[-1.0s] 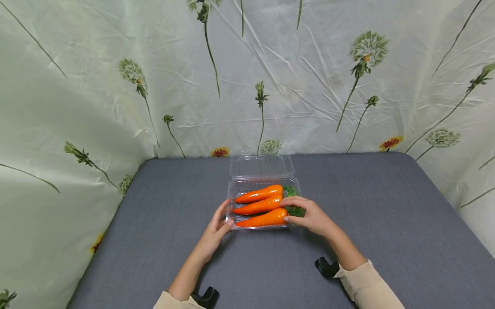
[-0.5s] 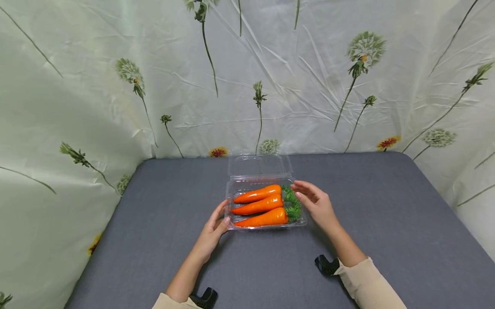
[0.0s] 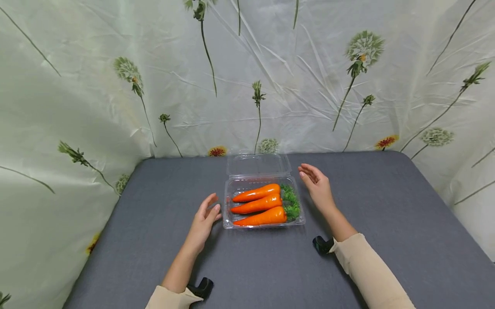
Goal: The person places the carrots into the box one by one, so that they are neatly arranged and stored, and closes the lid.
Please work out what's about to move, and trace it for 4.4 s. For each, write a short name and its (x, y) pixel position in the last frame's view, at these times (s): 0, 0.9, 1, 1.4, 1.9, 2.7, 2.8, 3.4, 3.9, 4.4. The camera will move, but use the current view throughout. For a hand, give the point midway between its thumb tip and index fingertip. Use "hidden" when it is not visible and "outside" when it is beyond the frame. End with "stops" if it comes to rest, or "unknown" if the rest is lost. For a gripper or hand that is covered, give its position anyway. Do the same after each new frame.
left hand: (215, 201) (221, 170) (224, 171) (227, 170) (225, 166) (221, 160) (221, 160) (219, 171) (220, 186) (222, 198)
right hand: (299, 170) (287, 163) (286, 164) (286, 162) (287, 160) (289, 156) (290, 156) (293, 168) (296, 179) (297, 191)

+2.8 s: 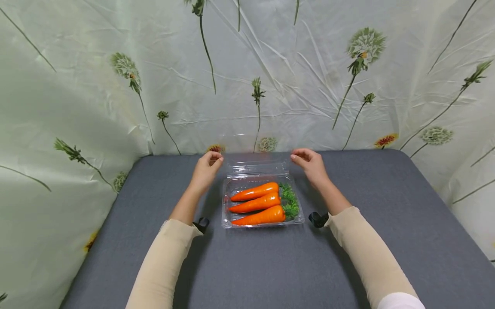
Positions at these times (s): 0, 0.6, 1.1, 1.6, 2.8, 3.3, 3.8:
clear plastic box with hinged lid: (260, 185) (261, 190) (261, 196) (261, 197) stops
left hand: (220, 158) (218, 169) (219, 184) (221, 196) (223, 208) stops
right hand: (289, 155) (293, 166) (296, 178) (296, 190) (296, 199) (295, 203) (295, 204)

